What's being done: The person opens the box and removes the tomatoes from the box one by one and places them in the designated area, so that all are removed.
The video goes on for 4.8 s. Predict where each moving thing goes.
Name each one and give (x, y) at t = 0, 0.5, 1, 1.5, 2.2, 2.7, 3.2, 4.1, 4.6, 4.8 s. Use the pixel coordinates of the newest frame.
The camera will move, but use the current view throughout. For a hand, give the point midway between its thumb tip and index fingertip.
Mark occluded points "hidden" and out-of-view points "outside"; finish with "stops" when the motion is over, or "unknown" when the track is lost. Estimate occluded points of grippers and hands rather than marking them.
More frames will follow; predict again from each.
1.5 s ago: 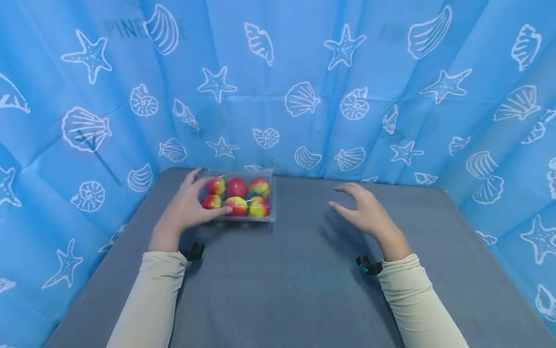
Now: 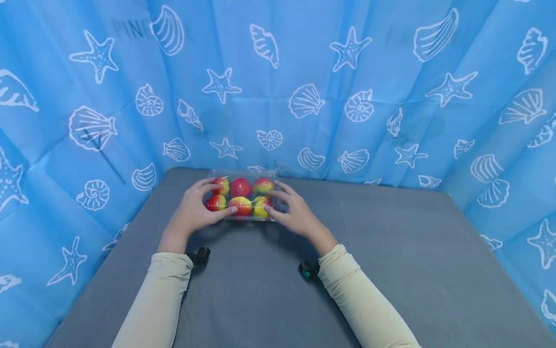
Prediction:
clear plastic clamshell box: (241, 196) (243, 195) (251, 197) (272, 203) (290, 209) stops
red and yellow tomato: (263, 187) (265, 187) (274, 188) (294, 195) (313, 201) stops
left hand: (232, 197) (234, 197) (244, 199) (266, 207) (284, 214) (278, 212) (259, 196) (256, 205) stops
right hand: (271, 203) (273, 202) (283, 205) (306, 212) (327, 220) (328, 219) (342, 206) (340, 212) stops

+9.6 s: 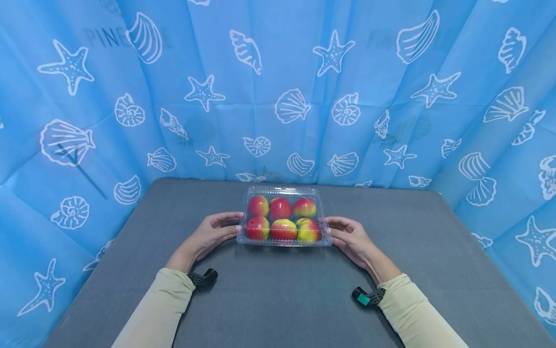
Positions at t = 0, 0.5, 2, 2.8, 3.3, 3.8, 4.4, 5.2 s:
right hand: (333, 226) (333, 227) (331, 228) (323, 236) (324, 231) stops

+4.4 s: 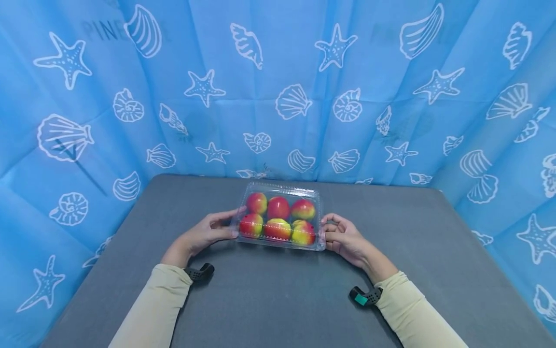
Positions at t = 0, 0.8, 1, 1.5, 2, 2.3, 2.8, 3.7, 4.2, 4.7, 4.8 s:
clear plastic clamshell box: (279, 216) (278, 216) (278, 217) (278, 216) (279, 216) (281, 212) (283, 215) (285, 220) (288, 229) (288, 236) (287, 240)
red and yellow tomato: (302, 211) (302, 211) (302, 211) (302, 211) (302, 211) (302, 211) (306, 213) (310, 219) (313, 228) (312, 234) (312, 237)
left hand: (247, 221) (247, 222) (248, 222) (246, 222) (248, 222) (248, 222) (250, 226) (253, 223) (266, 231) (269, 240) (270, 242)
right hand: (327, 229) (326, 229) (326, 231) (327, 229) (321, 226) (322, 229) (326, 234) (330, 216) (331, 220) (330, 227) (330, 229)

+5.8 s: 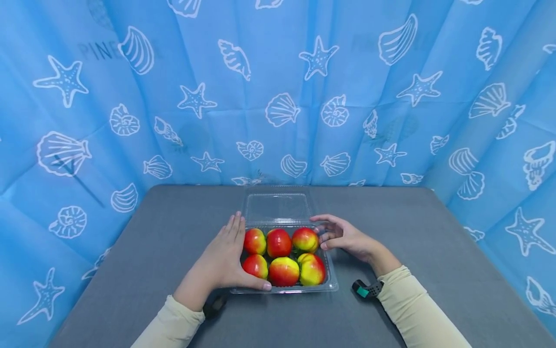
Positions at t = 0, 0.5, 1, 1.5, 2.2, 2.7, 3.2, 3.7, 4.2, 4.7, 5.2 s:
red and yellow tomato: (305, 240) (305, 240) (305, 240) (305, 240) (305, 240) (305, 240) (305, 240) (304, 239) (304, 240) (306, 237) (311, 225)
right hand: (322, 232) (322, 232) (322, 231) (322, 231) (329, 220) (320, 227) (315, 235) (311, 238) (310, 238) (315, 233) (325, 219)

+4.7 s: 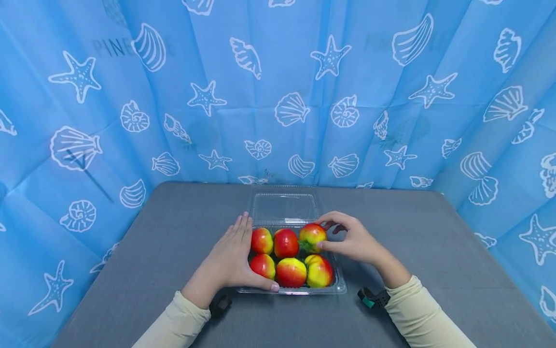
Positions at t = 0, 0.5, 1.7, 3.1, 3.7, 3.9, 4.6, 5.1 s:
red and yellow tomato: (313, 238) (318, 227) (346, 214) (349, 221) stops
right hand: (322, 234) (333, 221) (362, 209) (363, 214) stops

